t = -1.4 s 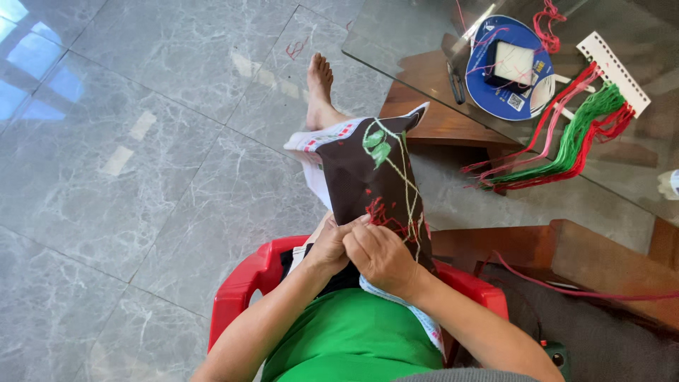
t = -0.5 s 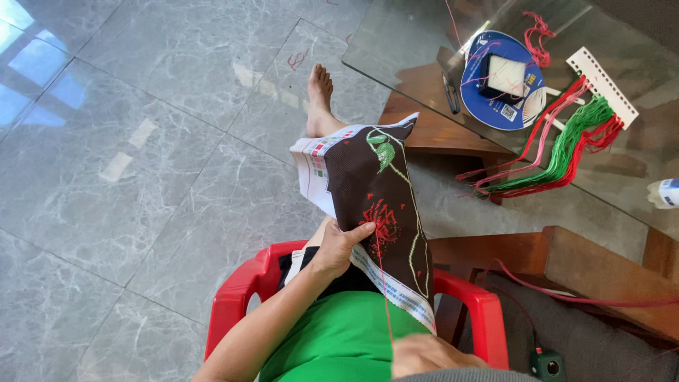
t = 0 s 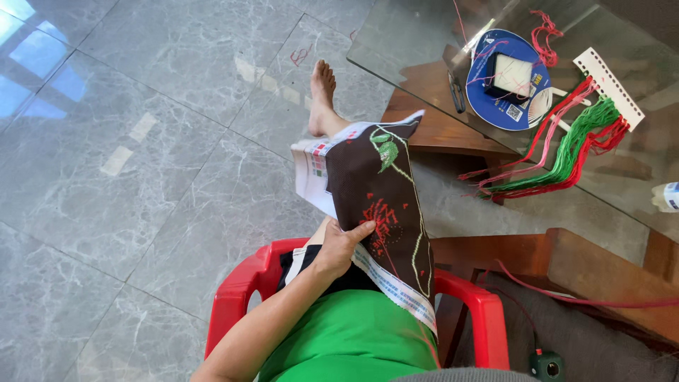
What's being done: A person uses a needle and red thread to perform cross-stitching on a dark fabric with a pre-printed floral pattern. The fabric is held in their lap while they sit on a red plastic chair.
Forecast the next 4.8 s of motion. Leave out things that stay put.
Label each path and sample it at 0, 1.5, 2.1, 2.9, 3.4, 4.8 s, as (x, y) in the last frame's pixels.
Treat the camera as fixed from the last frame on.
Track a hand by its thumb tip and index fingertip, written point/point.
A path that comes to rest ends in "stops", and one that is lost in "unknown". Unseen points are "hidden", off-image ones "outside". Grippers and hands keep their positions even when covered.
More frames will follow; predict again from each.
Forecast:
needle with red thread: (392, 265) (386, 227) (383, 228) (382, 230) (382, 231) (382, 237)
left hand: (383, 216)/(371, 209) (382, 232)/(373, 220) stops
right hand: (485, 372)/(489, 376) (400, 231)/(387, 229) (398, 233)/(387, 231) (391, 234)/(386, 232) (389, 236)/(384, 234) (383, 241)/(382, 239)

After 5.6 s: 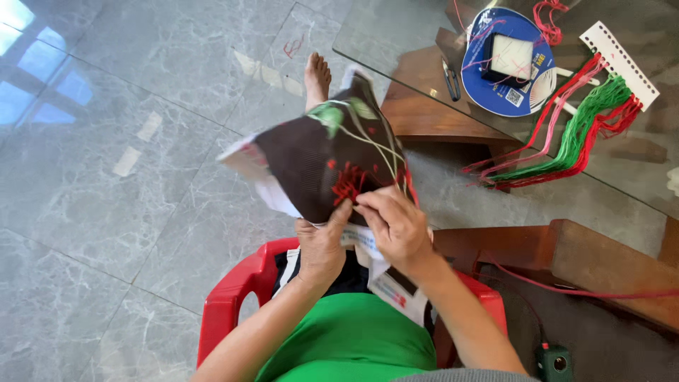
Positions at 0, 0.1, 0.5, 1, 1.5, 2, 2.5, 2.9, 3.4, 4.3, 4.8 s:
dark floral cross-stitch fabric: (334, 164) (327, 159) (362, 175) (360, 173) (360, 174) (363, 173) (364, 175) (365, 174) (367, 177) (363, 200) (362, 199)
needle with red thread: (355, 203) (356, 200) (387, 230) (375, 232) (378, 239) (384, 241) (385, 242) (382, 238) (384, 238) (408, 207) (398, 213)
left hand: (354, 203)/(343, 191) (356, 203)/(344, 187) (370, 220)/(364, 212) (366, 217)/(368, 215) (370, 230)/(373, 227) (374, 234)/(371, 222) (367, 233)/(377, 224) (274, 211)/(276, 212) (319, 191)/(314, 188) (352, 274)/(350, 245) (346, 252)/(322, 223)
right hand: (359, 205)/(356, 200) (360, 205)/(356, 200) (380, 233)/(388, 223) (373, 233)/(378, 232) (382, 244)/(383, 240) (385, 246)/(389, 243) (380, 247)/(388, 245) (378, 239)/(383, 239) (382, 239)/(386, 240) (426, 212)/(418, 217) (405, 224)/(403, 224)

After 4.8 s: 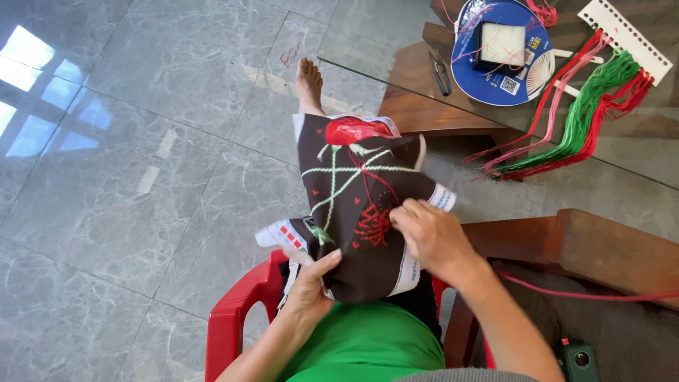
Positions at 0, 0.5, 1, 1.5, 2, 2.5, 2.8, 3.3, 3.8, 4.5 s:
dark floral cross-stitch fabric: (355, 202) (362, 192) (352, 193) (357, 193) stops
needle with red thread: (392, 213) (385, 233) (383, 238) stops
left hand: (342, 256)/(319, 227) (362, 266)/(361, 254) (379, 247)/(374, 238) (382, 232)/(375, 231) (383, 233)/(381, 230) (382, 237)/(383, 229) (382, 237)/(383, 229) (381, 238)/(380, 231) (386, 237)/(376, 232) (383, 235)/(375, 235)
right hand: (399, 224)/(397, 224) (386, 237)/(388, 238) (382, 240)/(384, 242) (382, 245)/(385, 247) stops

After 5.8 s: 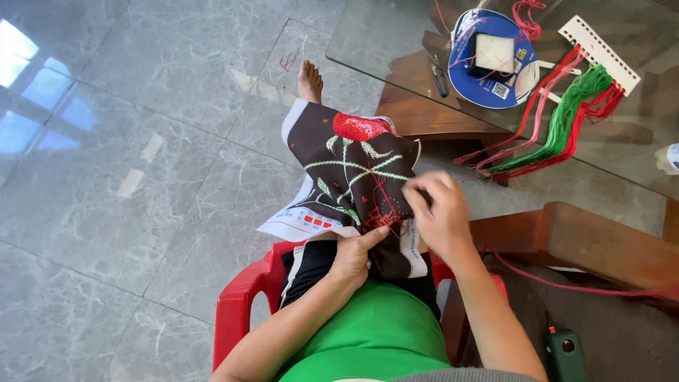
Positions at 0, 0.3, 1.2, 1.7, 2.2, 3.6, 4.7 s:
dark floral cross-stitch fabric: (352, 183) (345, 178) (346, 179) (350, 181) (360, 184) (350, 173) (362, 171)
needle with red thread: (392, 226) (381, 215) (388, 221) (397, 189) (425, 155) (397, 239) (391, 241)
left hand: (399, 223)/(379, 217) (395, 218)/(374, 214) (398, 220)/(379, 213) (400, 230)/(385, 215) (388, 233)/(380, 215) (391, 228)/(378, 224) (385, 241)/(391, 233)
right hand: (405, 189)/(409, 188) (380, 181)/(387, 181) (396, 222)/(395, 220) (401, 181)/(399, 189) (477, 89)/(461, 94) (406, 243)/(398, 237) (402, 249)/(393, 241)

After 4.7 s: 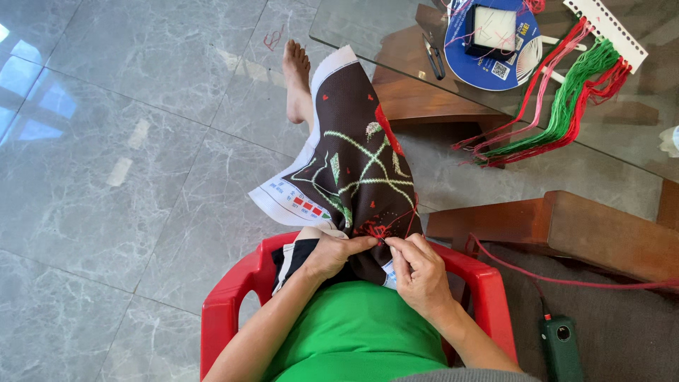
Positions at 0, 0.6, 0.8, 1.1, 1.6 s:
dark floral cross-stitch fabric: (352, 164) (349, 163) (346, 164) (331, 164) (348, 167)
needle with red thread: (384, 240) (386, 239) (385, 236) (369, 214) (373, 222)
left hand: (378, 240)/(385, 229) (381, 239)/(379, 220) (387, 234)/(376, 224) (371, 217)/(358, 202) (370, 218)/(366, 211)
right hand: (396, 248)/(386, 239) (398, 248)/(389, 240) (395, 244)/(387, 237) (383, 222)/(374, 216) (382, 227)/(374, 225)

